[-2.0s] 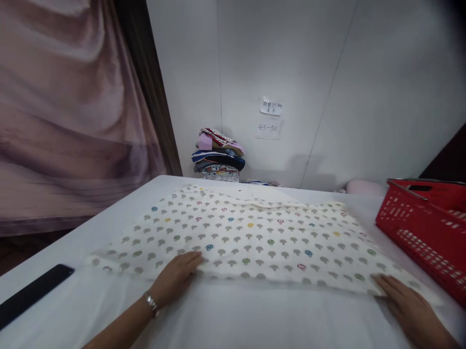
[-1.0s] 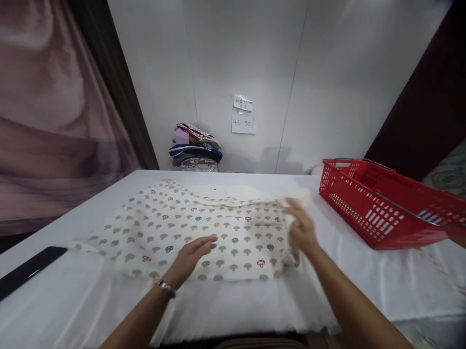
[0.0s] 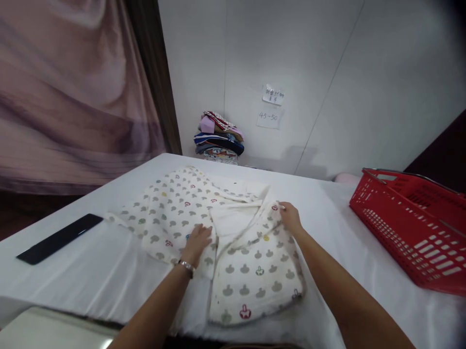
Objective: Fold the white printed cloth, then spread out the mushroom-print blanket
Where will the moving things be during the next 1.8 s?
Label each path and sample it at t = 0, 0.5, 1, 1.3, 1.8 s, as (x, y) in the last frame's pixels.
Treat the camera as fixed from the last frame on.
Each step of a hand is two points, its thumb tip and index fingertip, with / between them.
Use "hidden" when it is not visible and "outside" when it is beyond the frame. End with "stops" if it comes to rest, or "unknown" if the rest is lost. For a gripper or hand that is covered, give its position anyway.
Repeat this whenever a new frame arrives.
white mushroom-print cloth: (215, 238) (218, 237) (228, 239) stops
left hand: (213, 228)/(206, 222) (220, 210)/(219, 210) (272, 207)/(276, 191) (289, 250)/(291, 228) (294, 268)/(305, 240)
right hand: (281, 210)/(276, 204) (281, 206)/(279, 204) (366, 246)/(360, 241) (328, 263)/(314, 262) (312, 259)/(298, 249)

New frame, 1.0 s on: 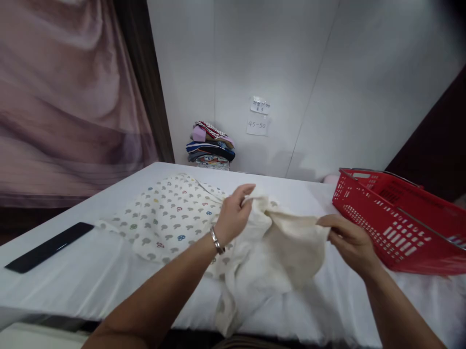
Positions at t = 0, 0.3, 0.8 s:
left hand: (249, 203)/(253, 189) (266, 240)/(268, 221) (270, 254)/(278, 230)
right hand: (327, 231)/(322, 226) (298, 248)/(286, 248) (287, 247)/(273, 239)

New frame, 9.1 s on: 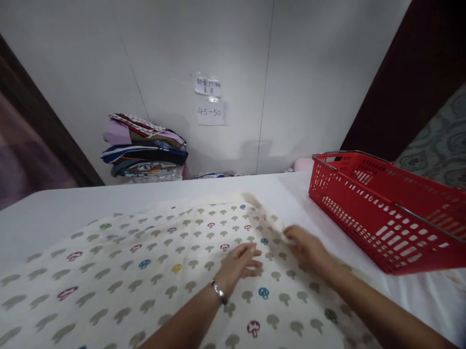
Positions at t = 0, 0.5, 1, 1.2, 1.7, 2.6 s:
white mushroom-print cloth: (178, 271) (167, 295) (161, 307) outside outside outside
left hand: (254, 246)/(256, 249) (266, 268)/(263, 266) (255, 276)/(254, 267) (267, 317)/(266, 307) outside outside
right hand: (294, 245)/(286, 240) (261, 236)/(262, 237) unknown

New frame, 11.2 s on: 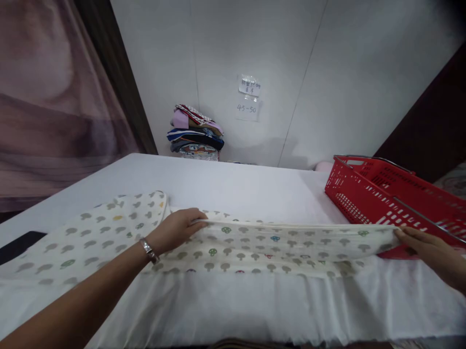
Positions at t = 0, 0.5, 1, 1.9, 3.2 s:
white mushroom-print cloth: (200, 245) (227, 210) (247, 184) (267, 225) (267, 223)

